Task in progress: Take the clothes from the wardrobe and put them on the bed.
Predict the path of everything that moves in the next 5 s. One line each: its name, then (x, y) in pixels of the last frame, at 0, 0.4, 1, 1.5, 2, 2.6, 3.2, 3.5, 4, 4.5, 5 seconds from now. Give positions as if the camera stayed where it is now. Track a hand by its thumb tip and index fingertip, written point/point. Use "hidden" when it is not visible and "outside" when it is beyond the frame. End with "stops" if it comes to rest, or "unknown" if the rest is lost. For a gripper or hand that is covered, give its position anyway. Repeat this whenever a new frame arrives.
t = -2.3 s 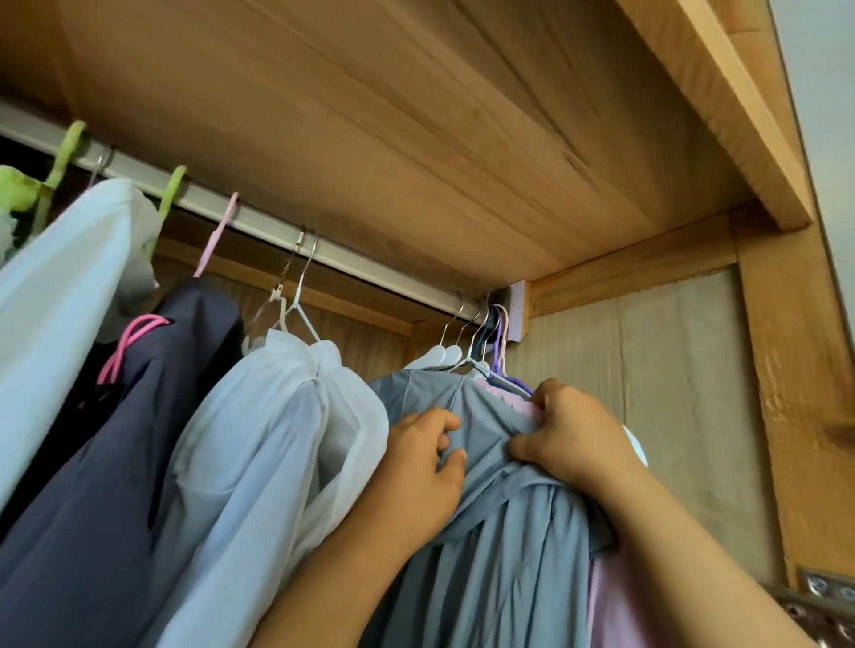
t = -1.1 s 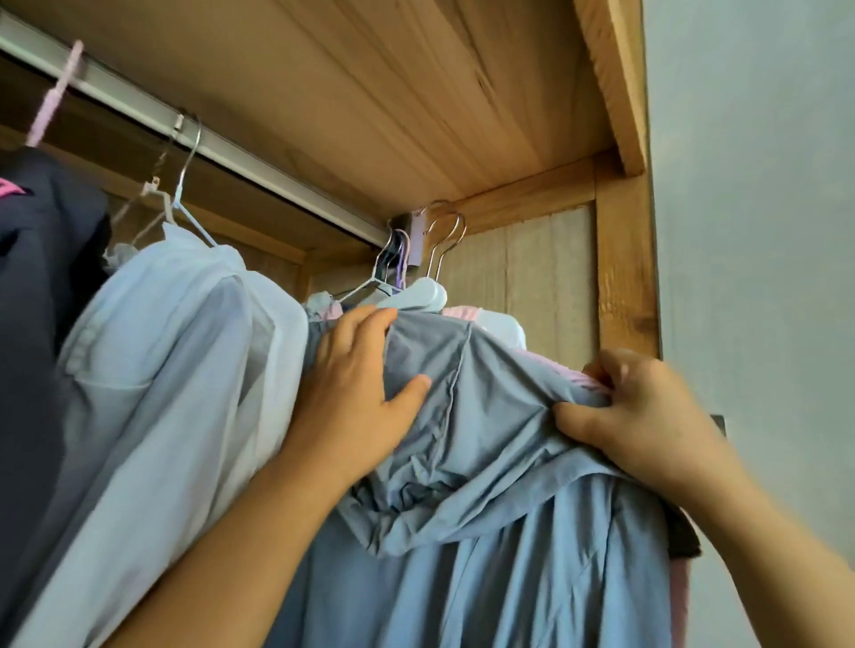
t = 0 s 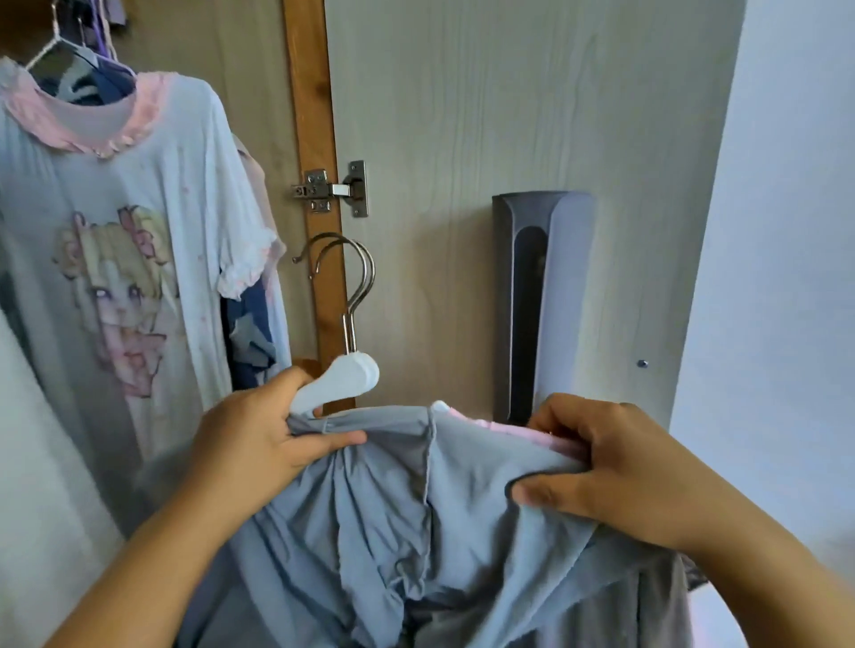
gray hooded jacket on hanger: (434, 554) (550, 634) outside hidden hidden hidden hidden hidden hidden hidden hidden
white and lilac-pink garment on hanger: (514, 432) (756, 567) outside hidden hidden hidden hidden hidden hidden hidden hidden
left hand: (376, 439)/(312, 418) (548, 524)/(488, 487) outside unknown
right hand: (509, 490)/(527, 453) (684, 614)/(699, 578) unknown

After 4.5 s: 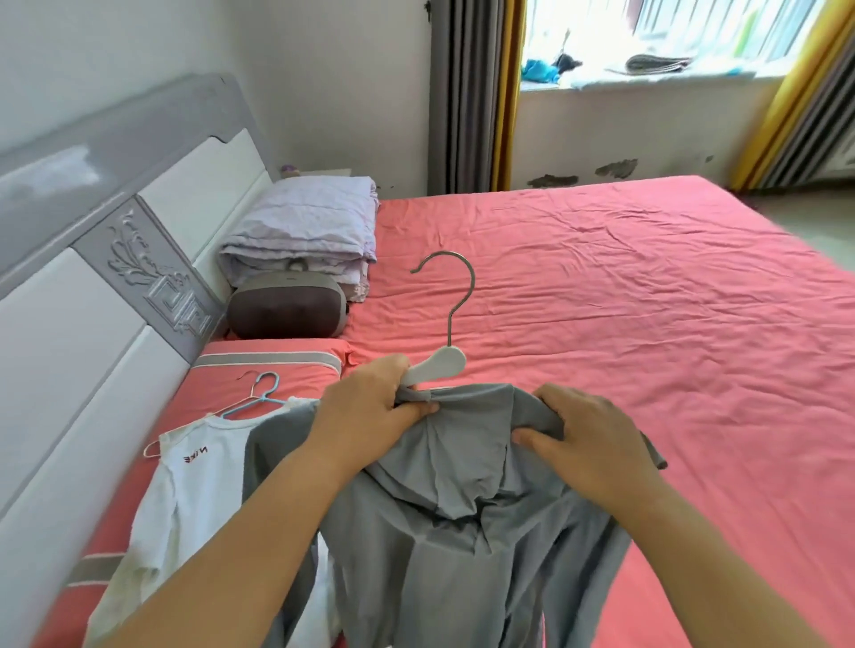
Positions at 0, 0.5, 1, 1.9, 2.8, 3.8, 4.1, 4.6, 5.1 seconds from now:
gray hooded jacket on hanger: (461, 534) (589, 534) outside outside outside (715, 561) (715, 561) (715, 561) hidden
white and lilac-pink garment on hanger: (521, 492) (519, 532) stops
left hand: (434, 400)/(399, 396) (551, 400)/(491, 400) outside/(788, 342) outside (815, 471)/(802, 473) (712, 450)/(691, 442) (735, 498)/(708, 482) outside outside
right hand: (512, 428)/(545, 426) (812, 469)/(854, 480) outside outside outside (808, 452)/(804, 441) (788, 475)/(785, 464) outside outside

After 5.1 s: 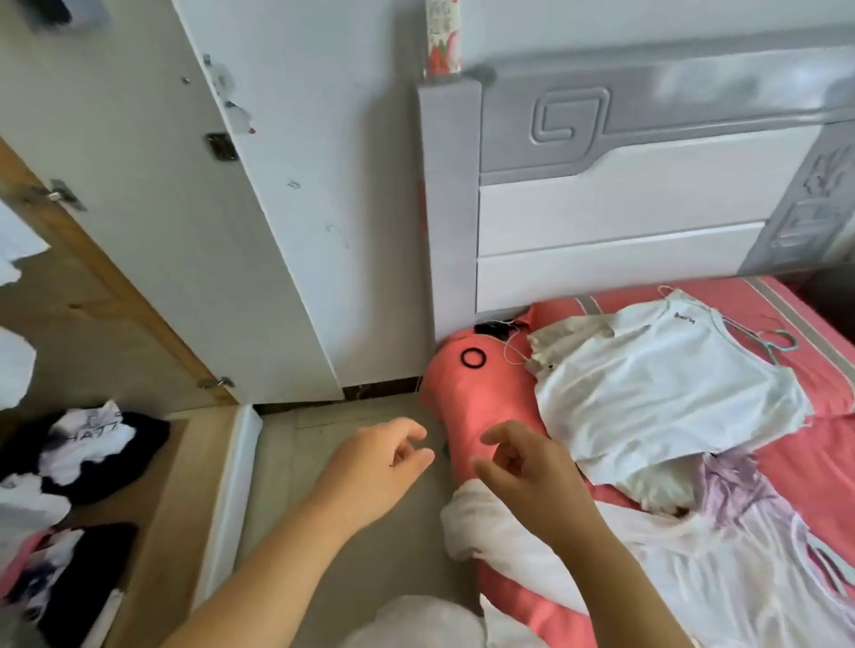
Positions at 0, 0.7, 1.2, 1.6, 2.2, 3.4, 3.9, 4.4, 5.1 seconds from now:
pink-collared cartoon nightdress on hanger: hidden outside outside outside outside outside outside (16, 186) (195, 273)
left hand: (432, 449)/(431, 429) (176, 271)/(170, 266) outside outside outside outside outside outside outside
right hand: (472, 462)/(481, 450) (207, 256)/(205, 245) outside outside outside outside outside outside (150, 96)/(154, 99)

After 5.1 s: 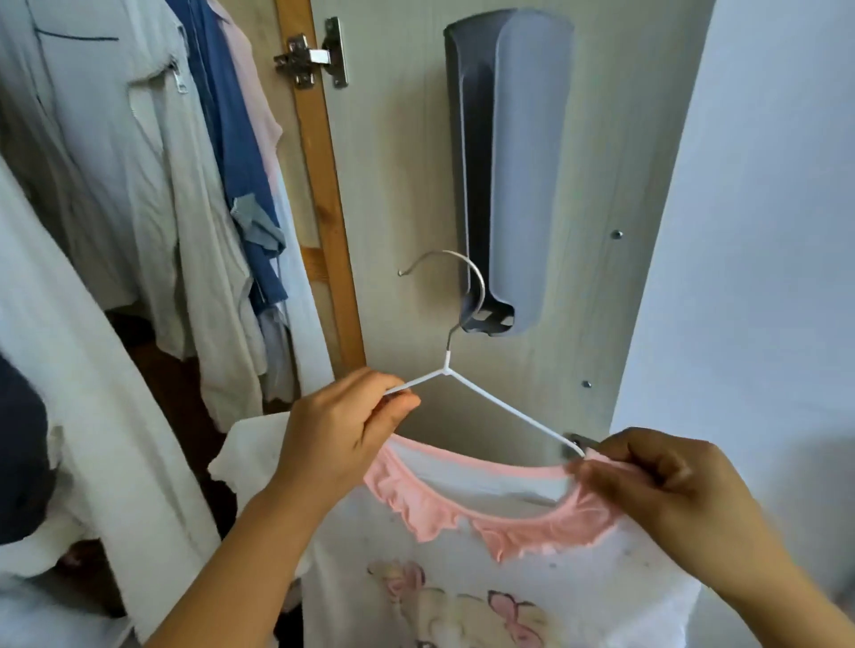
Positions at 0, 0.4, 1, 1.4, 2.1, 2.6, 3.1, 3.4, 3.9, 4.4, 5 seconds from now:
pink-collared cartoon nightdress on hanger: (468, 575) outside outside hidden hidden hidden hidden hidden hidden hidden hidden
left hand: (409, 388)/(398, 389) (667, 458)/(616, 440) outside unknown
right hand: (579, 469)/(586, 481) outside unknown

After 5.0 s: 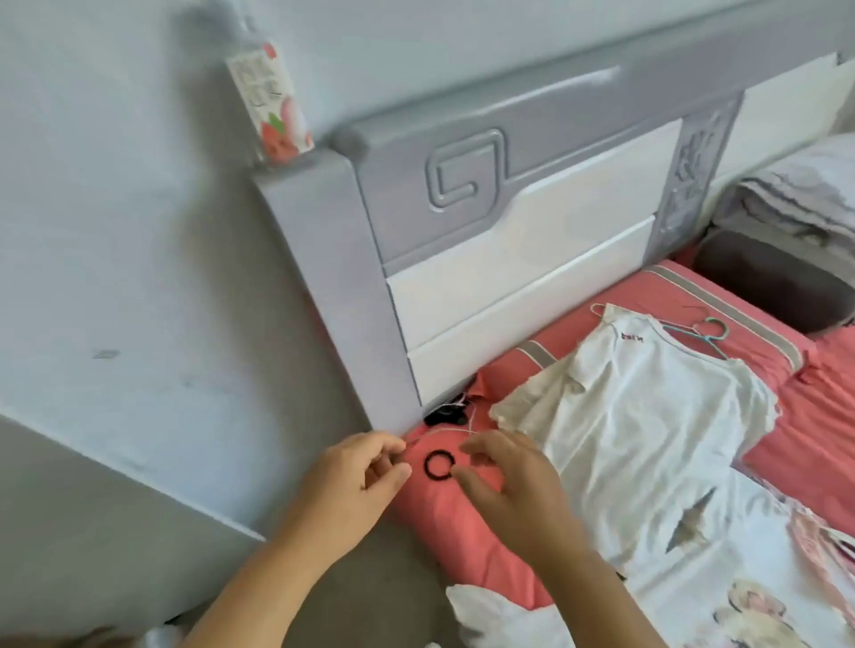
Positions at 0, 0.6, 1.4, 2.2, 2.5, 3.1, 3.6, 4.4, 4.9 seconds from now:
left hand: (408, 469)/(411, 453) outside unknown
right hand: (456, 464)/(453, 452) outside unknown

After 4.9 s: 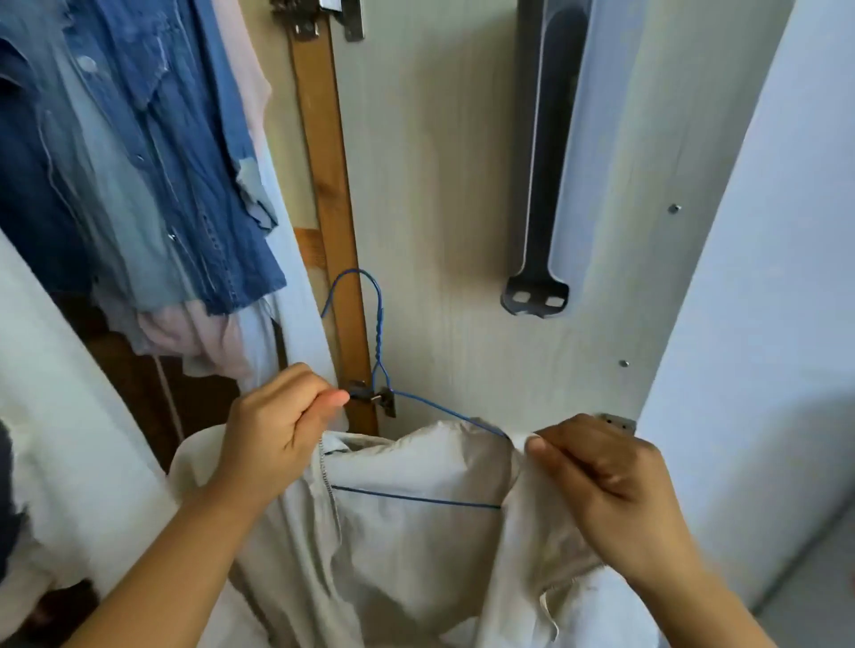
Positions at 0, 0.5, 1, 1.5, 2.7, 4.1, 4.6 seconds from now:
beige zip jacket on wire hanger: (414, 548) outside outside outside hidden hidden hidden
left hand: (339, 377)/(328, 403) (751, 508)/(695, 522) outside outside unknown
right hand: (537, 442)/(529, 465) outside outside unknown

